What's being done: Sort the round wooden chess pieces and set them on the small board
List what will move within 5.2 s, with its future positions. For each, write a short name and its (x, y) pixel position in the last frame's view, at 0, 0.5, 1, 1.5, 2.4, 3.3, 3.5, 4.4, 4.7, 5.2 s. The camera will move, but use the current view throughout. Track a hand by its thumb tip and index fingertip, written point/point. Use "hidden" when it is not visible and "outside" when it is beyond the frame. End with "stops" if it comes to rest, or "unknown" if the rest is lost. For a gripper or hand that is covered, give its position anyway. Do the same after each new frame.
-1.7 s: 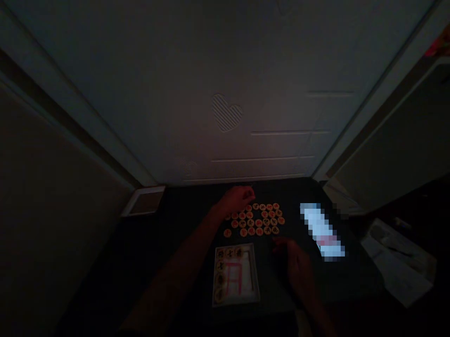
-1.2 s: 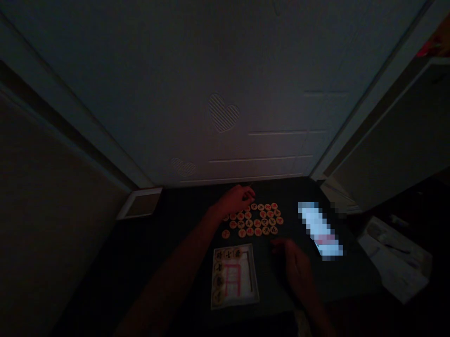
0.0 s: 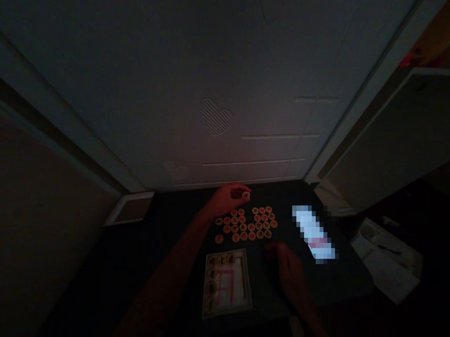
round wooden chess piece: (246, 195) (244, 203) (234, 211) (236, 235) (241, 268) (243, 259) stops
left hand: (249, 200)/(251, 193) (244, 205)/(246, 201) (235, 216)/(237, 207) (239, 237)/(240, 236) (240, 267)/(243, 265) (231, 267)/(235, 256) (232, 267)/(233, 261) (230, 265)/(233, 262) (234, 267)/(237, 260) (243, 268)/(244, 252)
right hand: (281, 247)/(267, 249) (279, 247)/(268, 250) (273, 247)/(266, 251) (268, 252)/(266, 251) (244, 279)/(242, 269) (247, 266)/(244, 260) (244, 268)/(238, 265) (245, 267)/(238, 265) (254, 268)/(248, 263) (256, 265)/(255, 260)

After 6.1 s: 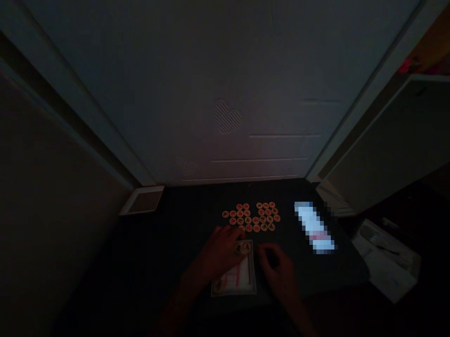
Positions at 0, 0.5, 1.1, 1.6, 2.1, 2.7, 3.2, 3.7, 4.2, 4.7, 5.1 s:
left hand: (242, 254)/(245, 243) (236, 252)/(239, 243) (234, 254)/(236, 244) (228, 256)/(232, 243) (222, 267)/(229, 248) (220, 263)/(228, 247) (235, 253)/(238, 242) (235, 252)/(238, 242) (212, 253)/(215, 245) (213, 262)/(215, 251) (213, 261)/(217, 252)
right hand: (261, 251)/(258, 250) (252, 251)/(252, 242) (249, 252)/(246, 241) (248, 251)/(246, 241) (244, 252)/(244, 241) (246, 250)/(244, 241) (249, 250)/(246, 240) (251, 249)/(248, 240) (253, 253)/(250, 247) (253, 253)/(249, 247) (269, 246)/(265, 240)

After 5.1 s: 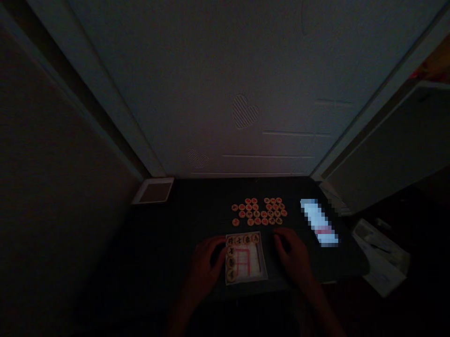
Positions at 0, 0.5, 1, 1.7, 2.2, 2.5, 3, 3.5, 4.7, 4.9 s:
round wooden chess piece: (235, 207) (235, 207) (235, 207) (235, 207) (234, 207) (234, 207) (222, 214) (229, 211) (253, 241) (256, 244)
left hand: (224, 250)/(227, 242) (224, 249)/(227, 242) (224, 249)/(227, 241) (223, 244)/(225, 235) (235, 210)/(236, 204) (236, 210)/(237, 206) (223, 217)/(223, 212) (230, 214)/(231, 209) (254, 245)/(254, 238) (255, 249)/(259, 244)
right hand: (277, 238)/(274, 233) (279, 233)/(275, 226) (276, 235)/(270, 229) (276, 240)/(270, 236) (278, 241)/(273, 234) (278, 240)/(273, 233) (278, 240)/(273, 234) (277, 240)/(272, 234) (263, 251)/(259, 243) (260, 249)/(259, 243)

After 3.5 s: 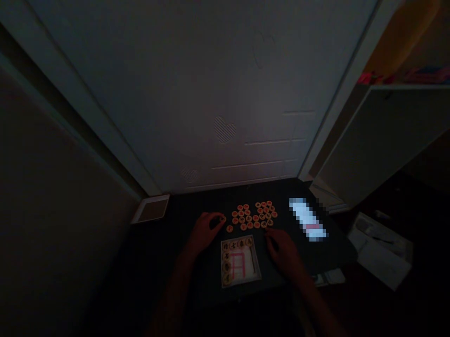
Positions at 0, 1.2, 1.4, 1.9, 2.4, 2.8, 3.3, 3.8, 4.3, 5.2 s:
round wooden chess piece: (223, 219) (244, 243) (247, 246) (248, 247) (247, 248) (248, 248) (247, 247) (248, 248) (247, 247) (252, 248)
left hand: (224, 222)/(225, 217) (244, 247)/(244, 241) (245, 250)/(249, 246) (247, 246)/(248, 244) (247, 248)/(248, 245) (246, 252)/(248, 246) (246, 252)/(248, 246) (246, 249)/(248, 246) (248, 252)/(250, 245) (233, 272)/(230, 243)
right hand: (270, 241)/(265, 236) (253, 251)/(250, 244) (251, 250)/(250, 244) (251, 253)/(250, 246) (251, 255)/(248, 248) (252, 254)/(248, 246) (253, 255)/(248, 246) (250, 255)/(247, 248) (251, 253)/(250, 244) (254, 247)/(252, 244)

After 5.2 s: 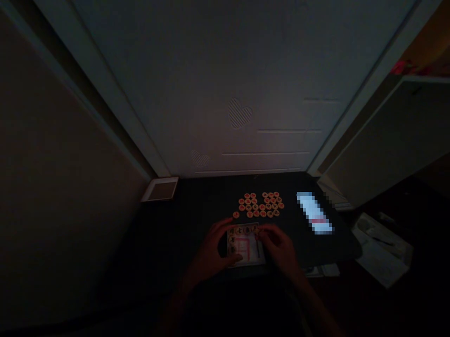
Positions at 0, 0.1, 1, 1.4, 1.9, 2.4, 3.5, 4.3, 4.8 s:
round wooden chess piece: (259, 234) (259, 233) (246, 235) (245, 237) (242, 238) hidden hidden (240, 238) (240, 238)
left hand: (238, 255)/(237, 227) (238, 266)/(236, 229) (240, 273)/(238, 235) (240, 272)/(238, 236) (240, 272)/(238, 238) (238, 271)/(238, 238) (240, 273)/(237, 238) (238, 266)/(237, 235) (238, 264)/(237, 234)
right hand: (261, 233)/(258, 231) (261, 233)/(258, 230) (246, 237)/(247, 235) (246, 240)/(240, 238) (242, 241)/(239, 240) (244, 243)/(240, 241) (244, 245)/(241, 243) (269, 231)/(266, 230) (275, 228)/(271, 224)

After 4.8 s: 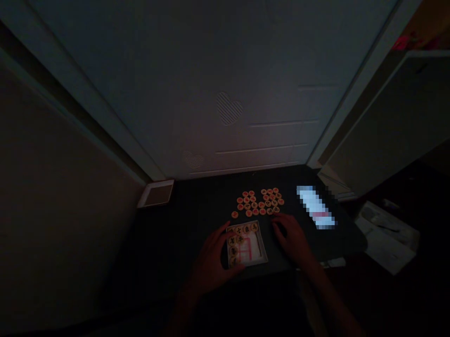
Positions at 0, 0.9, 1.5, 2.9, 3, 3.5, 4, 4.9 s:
round wooden chess piece: (276, 210) (277, 210) (278, 215) (273, 221) (271, 222) (250, 241) (244, 244) (249, 245)
left hand: (239, 266)/(236, 235) (236, 258)/(241, 240) (236, 253)/(238, 237) (232, 250)/(236, 237) (232, 250)/(235, 237) (239, 245)/(241, 242) (245, 247)/(243, 244) (248, 250)/(251, 241)
right hand: (276, 226)/(271, 222) (276, 225)/(272, 222) (281, 230)/(278, 227) (274, 226)/(273, 221) (272, 227)/(272, 223) (253, 250)/(249, 240) (250, 257)/(242, 248) (252, 244)/(257, 248)

